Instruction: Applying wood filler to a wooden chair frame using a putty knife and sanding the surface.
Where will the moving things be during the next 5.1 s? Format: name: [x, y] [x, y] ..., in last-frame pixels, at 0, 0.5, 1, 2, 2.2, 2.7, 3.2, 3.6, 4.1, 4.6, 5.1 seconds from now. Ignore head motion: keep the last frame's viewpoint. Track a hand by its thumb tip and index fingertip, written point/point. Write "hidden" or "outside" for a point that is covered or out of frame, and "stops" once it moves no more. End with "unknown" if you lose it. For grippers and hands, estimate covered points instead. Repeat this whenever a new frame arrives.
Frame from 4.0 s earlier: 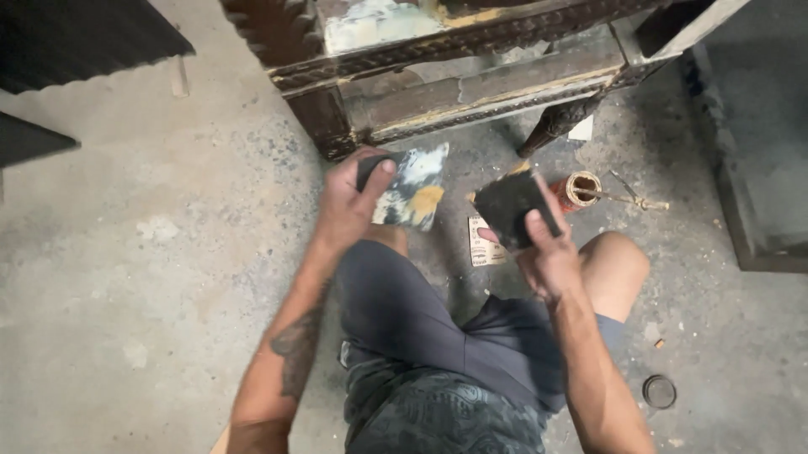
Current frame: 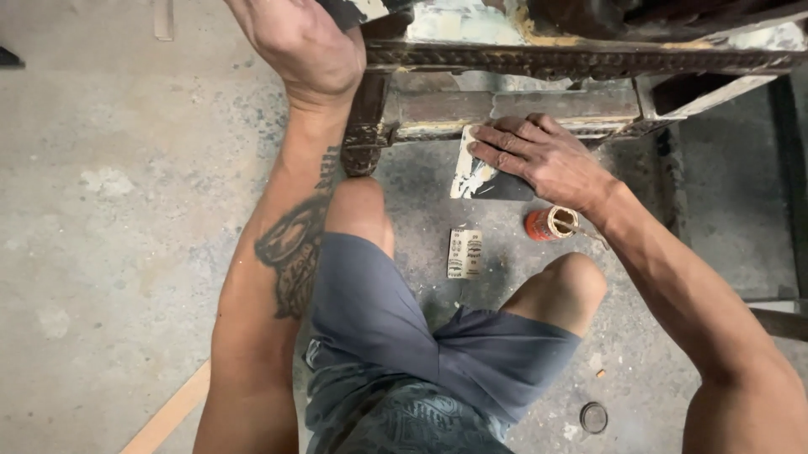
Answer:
filler-smeared putty scraper: hidden hidden outside [488, 213] [492, 214] [465, 177] [439, 178] stops
dark steel putty scraper: [490, 169] [525, 160] [541, 211] [526, 248] [505, 254] [544, 193] [532, 150] [533, 162] [532, 150] [551, 164] [548, 150]
right hand: [506, 161]/[472, 144] [531, 180]/[504, 140] [531, 224]/[533, 208] [509, 264]/[511, 225] [493, 272]/[493, 234] [520, 208]/[528, 174] [504, 169]/[514, 132] [507, 178]/[514, 142] [512, 163]/[513, 129] [527, 178]/[532, 144] [520, 169]/[525, 135]

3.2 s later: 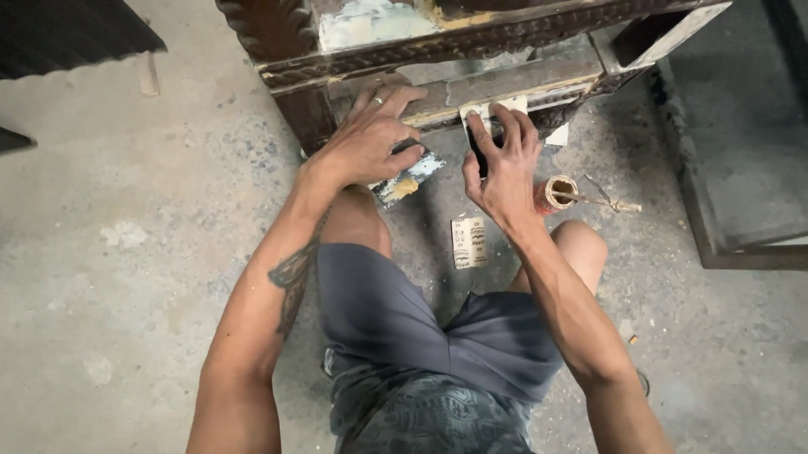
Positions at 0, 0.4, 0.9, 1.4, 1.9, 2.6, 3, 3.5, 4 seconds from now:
dark steel putty scraper: [494, 130] [496, 141] [492, 129] [513, 140] [509, 126] [506, 124] [514, 140] [522, 122] [525, 120]
right hand: [471, 154]/[471, 116] [474, 162]/[474, 125] [475, 146]/[470, 113] [493, 158]/[492, 124] [486, 150]/[485, 116] [488, 141]/[484, 109] [497, 159]/[492, 129] [500, 142]/[497, 112] [503, 140]/[500, 111]

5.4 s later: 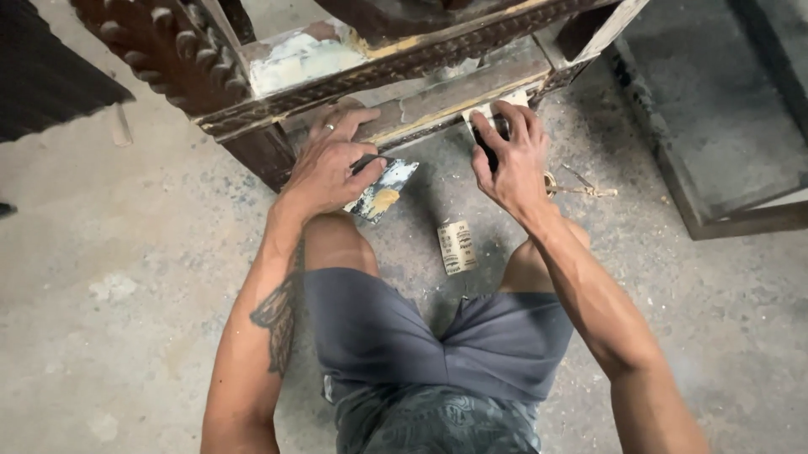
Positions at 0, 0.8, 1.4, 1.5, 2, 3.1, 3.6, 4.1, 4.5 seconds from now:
filler-smeared putty scraper: [381, 187] [384, 184] [384, 184] [382, 184] [382, 183] [381, 180] [377, 182] [369, 180] [369, 169]
dark steel putty scraper: [495, 125] [515, 115] [513, 120] [511, 118] [500, 117] [534, 133] [526, 153] [497, 121] [494, 121]
left hand: [383, 167]/[367, 173] [386, 164]/[369, 171] [385, 164]/[368, 171] [386, 163]/[370, 171] [383, 159]/[375, 171] [385, 159]/[365, 171] [381, 163]/[370, 166] [372, 169]/[369, 170] [365, 166]/[363, 171]
right hand: [477, 148]/[472, 120] [494, 139]/[491, 109] [492, 143]/[490, 115] [490, 139]/[487, 111] [488, 134]/[478, 114] [527, 143]/[515, 125] [524, 169]/[523, 149] [500, 130]/[494, 98] [491, 156]/[493, 119]

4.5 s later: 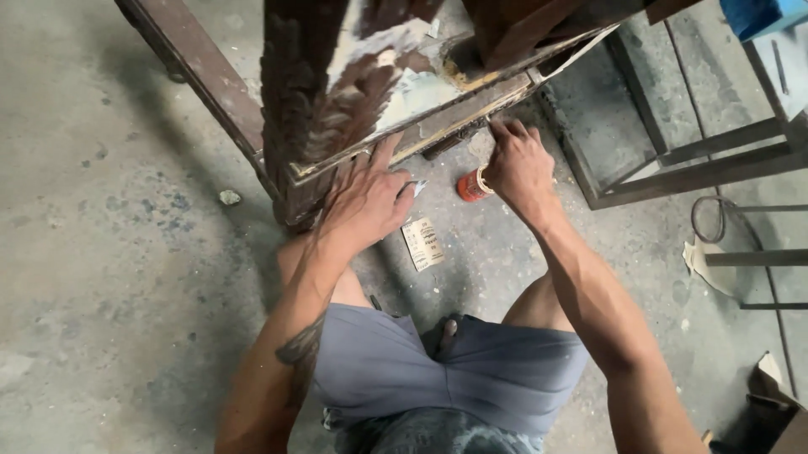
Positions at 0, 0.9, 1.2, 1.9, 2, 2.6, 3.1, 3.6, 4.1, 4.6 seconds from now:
filler-smeared putty scraper: [412, 192] [412, 191] [413, 189] [415, 204] [419, 201] [455, 177] [448, 175] [450, 176] [462, 175] [471, 175]
dark steel putty scraper: [494, 131] [505, 122] [498, 123] [527, 174] [533, 173] [531, 117] [530, 114] [529, 113] [525, 96] [525, 98]
left hand: [413, 190]/[399, 193] [412, 189]/[400, 192] [411, 189]/[401, 194] [420, 185]/[411, 187] [425, 184]/[414, 185] [461, 145]/[431, 175] [449, 147]/[429, 169] [453, 143]/[434, 165] [472, 151]/[454, 163] [485, 156]/[468, 161]
right hand: [493, 164]/[491, 130] [511, 134]/[501, 113] [502, 133]/[487, 121] [530, 178]/[529, 197] [535, 179]/[534, 192] [518, 137]/[545, 103] [508, 141]/[537, 102] [512, 147]/[536, 103] [497, 118]/[516, 101] [487, 128]/[493, 116]

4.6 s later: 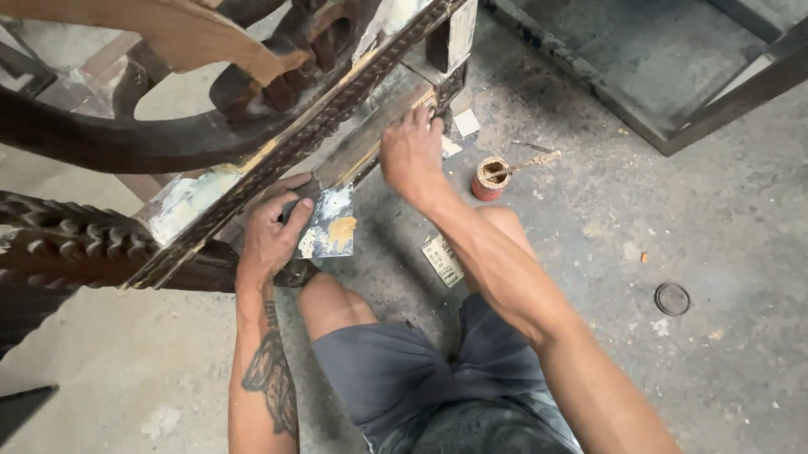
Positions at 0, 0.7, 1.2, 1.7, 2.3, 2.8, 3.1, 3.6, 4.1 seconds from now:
filler-smeared putty scraper: [324, 222] [324, 222] [318, 225] [308, 228] stops
dark steel putty scraper: [424, 106] [430, 108] [433, 127] [434, 105] [434, 114] [433, 123] [433, 129] [452, 112] [436, 111]
left hand: [323, 203]/[325, 209] [315, 200]/[322, 197] [311, 194]/[313, 203] [302, 198]/[304, 217] [295, 200]/[297, 223] [308, 193]/[308, 198] [308, 198]/[304, 209] [299, 202]/[303, 223] [301, 204]/[304, 222]
right hand: [396, 151]/[403, 135] [416, 145]/[425, 109] [439, 161]/[431, 114] [439, 132]/[435, 106] [391, 160]/[406, 144] [431, 147]/[427, 120] [435, 129]/[427, 102] [447, 127]/[443, 120] [430, 119]/[424, 116]

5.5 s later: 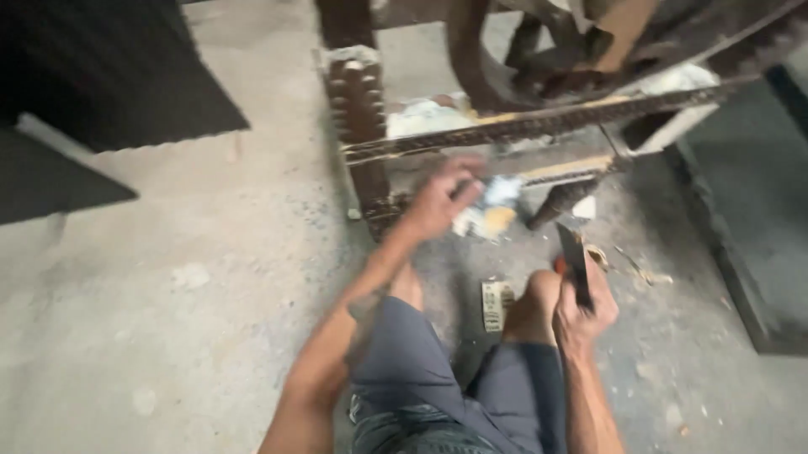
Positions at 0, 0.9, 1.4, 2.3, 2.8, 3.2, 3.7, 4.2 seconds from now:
filler-smeared putty scraper: [485, 206] [487, 259] [447, 255] [448, 236] [544, 212] [548, 235] [552, 251] [478, 272]
dark steel putty scraper: [573, 261] [528, 278] [516, 274] [624, 291] [577, 266] [581, 262] [577, 259] [563, 235]
left hand: [480, 185]/[477, 186] [472, 241]/[474, 226] [443, 241]/[435, 236] [439, 214]/[435, 218] [547, 199]/[539, 202] [550, 218]/[545, 223] [557, 237]/[553, 240] [479, 254]/[467, 252]
right hand: [569, 264]/[570, 256] [526, 304]/[515, 272] [517, 284]/[519, 260] [633, 299]/[643, 303] [589, 274]/[581, 281] [587, 278]/[577, 281] [583, 272]/[580, 274] [623, 269]/[626, 270]

